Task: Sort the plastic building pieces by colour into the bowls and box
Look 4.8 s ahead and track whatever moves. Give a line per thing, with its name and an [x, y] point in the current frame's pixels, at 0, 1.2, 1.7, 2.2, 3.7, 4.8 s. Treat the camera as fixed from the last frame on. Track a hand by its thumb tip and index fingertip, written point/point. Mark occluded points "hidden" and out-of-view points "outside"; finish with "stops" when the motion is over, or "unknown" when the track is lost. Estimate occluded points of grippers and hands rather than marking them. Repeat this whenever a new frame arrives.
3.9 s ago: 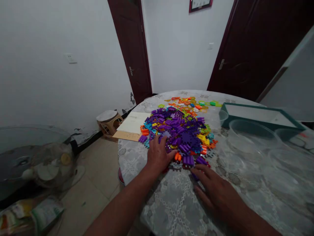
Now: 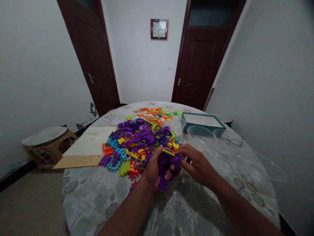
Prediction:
bunch of purple building pieces: [165, 169] [165, 172] [165, 168] [162, 167] [162, 165] [163, 155]
lime green gear piece: [168, 152] [170, 153] [195, 147] [203, 153] [219, 140] [219, 140]
left hand: [162, 145]/[171, 151] [167, 147]/[173, 155] [164, 145]/[169, 152] [161, 144]/[168, 150] [156, 144]/[164, 149] [163, 152]/[162, 146]
right hand: [180, 159]/[175, 158] [173, 157]/[170, 156] [199, 147]/[197, 142] [209, 156]/[205, 152] [171, 188]/[167, 172] [196, 125]/[195, 122]

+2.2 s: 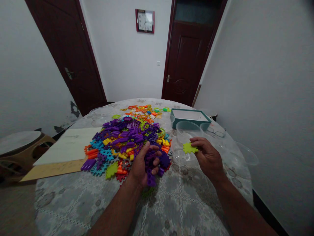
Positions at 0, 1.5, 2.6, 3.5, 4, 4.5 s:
bunch of purple building pieces: [151, 165] [150, 164] [152, 153] [159, 157] [157, 154] [162, 155]
lime green gear piece: [190, 148] [209, 134] stops
purple square frame piece: hidden hidden hidden [174, 144] [185, 118] hidden
left hand: [149, 142]/[157, 148] [144, 143]/[152, 147] [151, 150]/[150, 144] [158, 151]/[155, 146] [155, 152]/[153, 145] [160, 152]/[158, 146]
right hand: [196, 150]/[192, 147] [160, 186]/[155, 170] [184, 121]/[183, 118] [177, 144]/[175, 138] [189, 116]/[187, 111] [164, 161]/[158, 146]

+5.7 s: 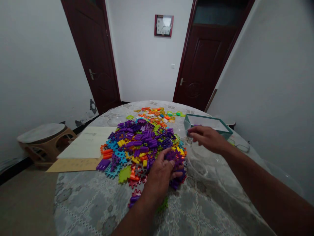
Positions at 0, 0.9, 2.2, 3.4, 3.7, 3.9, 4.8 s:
bunch of mixed-colour building pieces: hidden hidden [154, 187] [157, 193] [159, 189] [159, 190] [162, 191]
lime green frame piece: hidden hidden [161, 203] [165, 198] [166, 197] stops
orange tube piece: hidden hidden [156, 182] [155, 204] [158, 199] [157, 199] [158, 202]
left hand: [176, 160]/[172, 150] [179, 168]/[181, 161] [152, 216]/[145, 167] [160, 199]/[158, 174] [162, 198]/[161, 172] [161, 198]/[159, 171] [159, 195]/[162, 178]
right hand: [192, 134]/[188, 133] [201, 124]/[201, 122] [170, 202]/[167, 177] [167, 195]/[161, 174] [168, 195]/[161, 173] [165, 194]/[161, 174] [167, 195]/[164, 173]

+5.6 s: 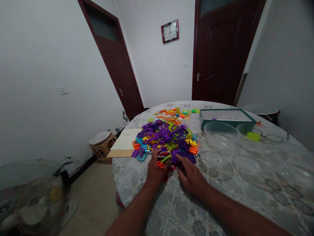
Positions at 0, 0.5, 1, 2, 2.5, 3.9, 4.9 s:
bunch of mixed-colour building pieces: [163, 159] [157, 153] [163, 148] [169, 148] [172, 151] [178, 156] [178, 155]
lime green gear piece: hidden hidden [172, 149] [182, 156] [208, 133] hidden hidden
lime green frame piece: [166, 158] [159, 149] [163, 141] [171, 142] [175, 146] [185, 150] [216, 130]
orange tube piece: [160, 165] [152, 155] [157, 148] [164, 148] [167, 150] [174, 154] [172, 154]
left hand: [168, 160]/[162, 151] [162, 150]/[153, 144] [169, 144]/[161, 138] [175, 146]/[168, 138] [178, 148]/[172, 139] [182, 152]/[180, 145] [179, 148]/[179, 147]
right hand: [181, 170]/[176, 155] [180, 170]/[175, 157] [183, 164]/[178, 153] [189, 161]/[183, 152] [214, 136]/[214, 129] [189, 152]/[190, 150] [223, 137]/[224, 133]

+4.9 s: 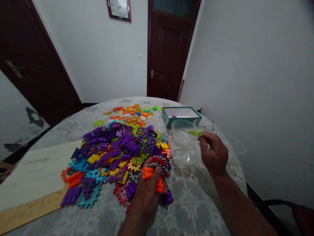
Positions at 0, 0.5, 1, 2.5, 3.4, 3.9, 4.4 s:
bunch of mixed-colour building pieces: [156, 171] [156, 175] [158, 178] [157, 177] [157, 177] [155, 177] [154, 178]
lime green frame piece: [195, 133] [208, 127] hidden hidden hidden hidden hidden
grey gear piece: hidden hidden hidden [167, 156] [174, 138] [160, 129] hidden
left hand: [160, 165]/[155, 159] [161, 168]/[156, 157] [161, 171]/[160, 163] [164, 169]/[159, 162] [165, 169]/[158, 164] stops
right hand: [202, 139]/[202, 134] [214, 125]/[212, 121] [177, 159]/[171, 154] [170, 161]/[164, 158] [176, 133]/[175, 134] [164, 129]/[161, 126] [162, 133]/[162, 129]

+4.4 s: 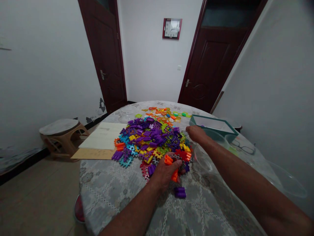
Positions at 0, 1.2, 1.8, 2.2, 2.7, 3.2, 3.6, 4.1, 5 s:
bunch of mixed-colour building pieces: [173, 165] [172, 164] [176, 166] [178, 175] [181, 182] [179, 171] [179, 170] stops
red gear piece: [181, 155] [180, 154] [207, 166] stops
orange tube piece: [168, 160] [168, 160] [173, 162] [178, 167] [183, 172] [225, 142] [218, 145] stops
left hand: [183, 160]/[177, 158] [183, 160]/[179, 156] [187, 164]/[181, 158] [190, 172]/[188, 164] [189, 175]/[189, 172] [189, 166]/[183, 161] [188, 165]/[183, 160] [188, 165]/[184, 160] [185, 162]/[182, 159]
right hand: [186, 136]/[187, 132] [183, 149]/[181, 152] [221, 148]/[215, 144] [189, 168]/[182, 159] [181, 174]/[182, 171] [224, 143]/[223, 141] [232, 144]/[227, 138] [218, 137]/[213, 136] [208, 136]/[210, 138]

